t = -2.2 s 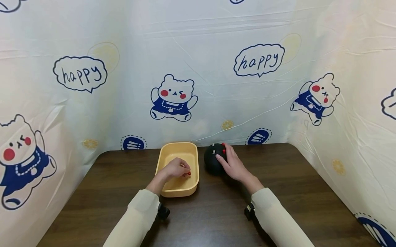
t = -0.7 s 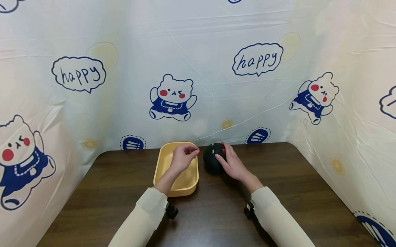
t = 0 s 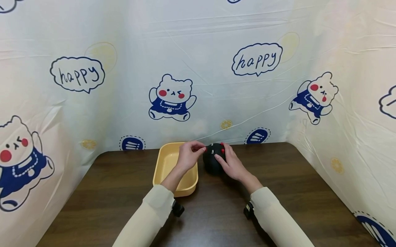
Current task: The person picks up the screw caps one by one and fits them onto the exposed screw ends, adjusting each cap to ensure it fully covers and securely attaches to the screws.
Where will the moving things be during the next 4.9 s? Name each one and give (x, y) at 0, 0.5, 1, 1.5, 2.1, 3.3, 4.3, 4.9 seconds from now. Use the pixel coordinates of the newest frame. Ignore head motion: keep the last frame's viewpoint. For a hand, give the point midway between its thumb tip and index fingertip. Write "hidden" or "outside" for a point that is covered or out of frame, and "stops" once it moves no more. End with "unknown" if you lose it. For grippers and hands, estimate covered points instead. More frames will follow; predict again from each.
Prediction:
small red screw cap: (205, 148) (210, 147) (212, 149) stops
left hand: (200, 148) (205, 147) (207, 147) (208, 150) (205, 152) (184, 156) (174, 164) (176, 167)

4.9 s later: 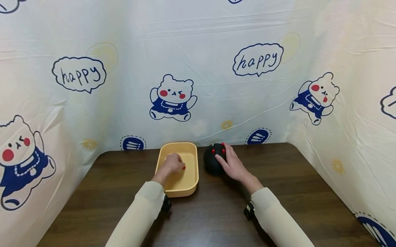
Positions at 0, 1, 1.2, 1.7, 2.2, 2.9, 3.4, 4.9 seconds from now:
small red screw cap: (184, 168) (186, 168) (188, 169) (192, 165) (195, 158) (199, 149) (203, 145) (213, 142)
left hand: (177, 167) (180, 166) (183, 167) (186, 164) (189, 157) (194, 148) (198, 144) (209, 141)

